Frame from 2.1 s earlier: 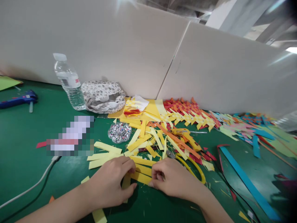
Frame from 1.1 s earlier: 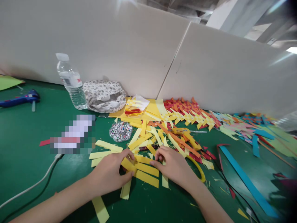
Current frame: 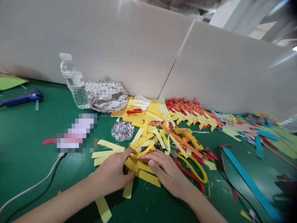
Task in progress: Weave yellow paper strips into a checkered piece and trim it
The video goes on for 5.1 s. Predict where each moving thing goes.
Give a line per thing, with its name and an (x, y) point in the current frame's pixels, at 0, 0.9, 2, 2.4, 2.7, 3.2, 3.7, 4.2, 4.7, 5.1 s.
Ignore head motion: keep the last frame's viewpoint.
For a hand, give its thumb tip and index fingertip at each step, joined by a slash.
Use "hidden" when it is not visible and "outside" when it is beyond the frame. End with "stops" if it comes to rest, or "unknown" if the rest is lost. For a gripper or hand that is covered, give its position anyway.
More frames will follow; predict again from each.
golden yellow paper strips for weaving: (144, 169) (140, 167) (141, 168) (136, 165) (136, 164) (137, 166) (139, 167) (145, 169) stops
pale yellow paper strip: (148, 149) (141, 156) (144, 165) (146, 160) (143, 159) (148, 158) (152, 154) (166, 143) (169, 131) (160, 140)
left hand: (134, 170)/(138, 156) (132, 167)/(134, 155) (133, 161)/(131, 162) (131, 159)/(131, 158) (131, 159)/(132, 158) (135, 163)/(133, 159) (138, 167)/(135, 159) (138, 155)/(143, 166) (136, 162)/(143, 163) (129, 169)/(138, 164)
right hand: (148, 162)/(140, 161) (143, 175)/(136, 158) (153, 164)/(144, 163) (143, 175)/(138, 176) (145, 179)/(135, 178) (151, 180)/(143, 177) (149, 162)/(147, 156) (183, 142)/(181, 139) (182, 138)/(181, 132) (150, 171)/(156, 167)

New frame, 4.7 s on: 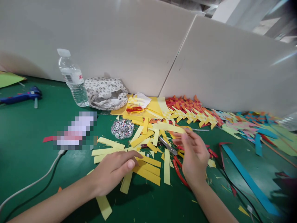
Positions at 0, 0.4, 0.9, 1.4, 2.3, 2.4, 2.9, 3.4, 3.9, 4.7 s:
golden yellow paper strips for weaving: (146, 167) (145, 167) (145, 168) (144, 168) (143, 167) (144, 167) (144, 167) (145, 167) (145, 167) (133, 155)
pale yellow paper strip: (169, 128) (160, 138) (149, 150) (149, 150) (141, 146) (141, 148) (155, 152) (147, 153) (165, 136) (140, 158)
left hand: (136, 159)/(143, 160) (129, 166)/(138, 162) (132, 166)/(136, 163) (130, 169)/(137, 163) (134, 159)/(135, 162) (134, 158)/(134, 161) (132, 155)/(129, 155) (132, 155)/(134, 149) stops
right hand: (182, 135)/(182, 130) (150, 168)/(156, 164) (150, 169)/(157, 166) (149, 167)/(158, 170) (151, 151)/(141, 141) (148, 152)/(138, 146) (161, 144)/(166, 130) (154, 151)/(153, 148) (162, 147)/(157, 142) (141, 170)/(139, 168)

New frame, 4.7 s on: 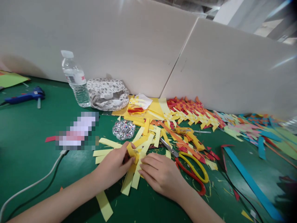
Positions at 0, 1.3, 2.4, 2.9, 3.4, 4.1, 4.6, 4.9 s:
golden yellow paper strips for weaving: (135, 157) (135, 158) (137, 159) (138, 163) (137, 162) (137, 161) stops
pale yellow paper strip: (141, 160) (142, 163) (144, 158) (144, 166) (140, 169) (140, 166) stops
right hand: (142, 171)/(140, 169) (140, 176)/(141, 175) (141, 182)/(136, 177) (153, 161)/(140, 157) (143, 159)/(139, 157) (139, 176)/(140, 157) (137, 176)/(138, 158) (139, 176)/(139, 165)

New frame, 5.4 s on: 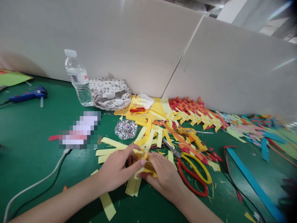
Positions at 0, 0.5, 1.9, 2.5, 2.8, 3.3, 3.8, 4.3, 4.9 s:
golden yellow paper strips for weaving: (147, 166) (146, 164) (149, 147) (145, 139) (149, 146) (151, 151) (154, 158) (158, 162) (159, 164)
pale yellow paper strip: (131, 184) (132, 183) (135, 164) (132, 159) (141, 165) (146, 169) (151, 177) stops
pale yellow paper strip: (144, 161) (144, 163) (142, 158) (138, 154) (147, 161) (150, 163) (157, 172) (159, 174) (161, 175)
left hand: (143, 160)/(142, 154) (136, 162)/(140, 155) (138, 146)/(134, 140) (134, 142)/(129, 141) (140, 150)/(136, 149) (144, 154)/(135, 155) (150, 163)/(138, 161) (149, 161)/(137, 157) (150, 164)/(147, 162)
right hand: (141, 174)/(142, 157) (151, 170)/(149, 169) (163, 151)/(168, 139) (152, 160)/(152, 151) (153, 155)/(153, 158) (154, 156)/(150, 149) (156, 153)/(155, 145) (156, 158)/(155, 150) (155, 154)/(155, 151)

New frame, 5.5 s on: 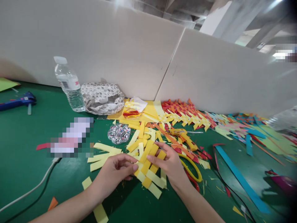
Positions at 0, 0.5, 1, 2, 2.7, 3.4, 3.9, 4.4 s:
golden yellow paper strips for weaving: (149, 162) (148, 161) (144, 159) (143, 155) (136, 162) (129, 163) (132, 173) (133, 178)
pale yellow paper strip: (142, 178) (145, 180) (146, 182) (142, 182) (139, 175) (135, 169) (145, 165) (140, 170)
pale yellow paper strip: (151, 175) (150, 174) (148, 172) (147, 164) (146, 162) (145, 161) (142, 159) (141, 163)
left hand: (140, 166)/(137, 164) (143, 170)/(136, 161) (140, 168)/(128, 161) (141, 168)/(129, 156) (142, 177)/(140, 164) (132, 159)/(135, 160) (126, 170)/(137, 170) unknown
right hand: (148, 157)/(153, 144) (147, 157)/(153, 146) (151, 162)/(152, 142) (146, 167)/(144, 147) (143, 174)/(138, 140) (136, 166)/(137, 135) (153, 164)/(143, 146) (160, 158)/(153, 156)

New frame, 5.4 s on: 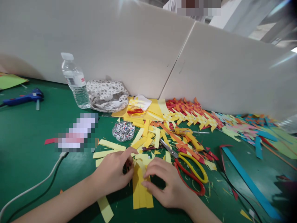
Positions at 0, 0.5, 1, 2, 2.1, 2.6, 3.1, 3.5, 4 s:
golden yellow paper strips for weaving: (142, 186) (142, 186) (143, 183) (144, 182) (144, 182) stops
pale yellow paper strip: (140, 162) (133, 164) (135, 162) (142, 156) (136, 155) (132, 151) (128, 160) (147, 165) (151, 169)
pale yellow paper strip: (145, 159) (141, 156) (142, 156) hidden hidden hidden hidden hidden (146, 165)
left hand: (130, 166)/(138, 154) (125, 164)/(131, 161) (127, 166)/(128, 162) (133, 168)/(131, 164) (133, 167)/(130, 165) (133, 164)/(128, 162) (134, 168)/(130, 162) (138, 174)/(134, 170) (138, 171)/(137, 170)
right hand: (146, 184)/(145, 178) (135, 184)/(137, 177) (142, 167)/(141, 167) (140, 155)/(138, 161) (141, 153)/(140, 159) (142, 170)/(143, 170) (138, 158)/(134, 150) (140, 152)/(142, 138) (155, 184)/(151, 152)

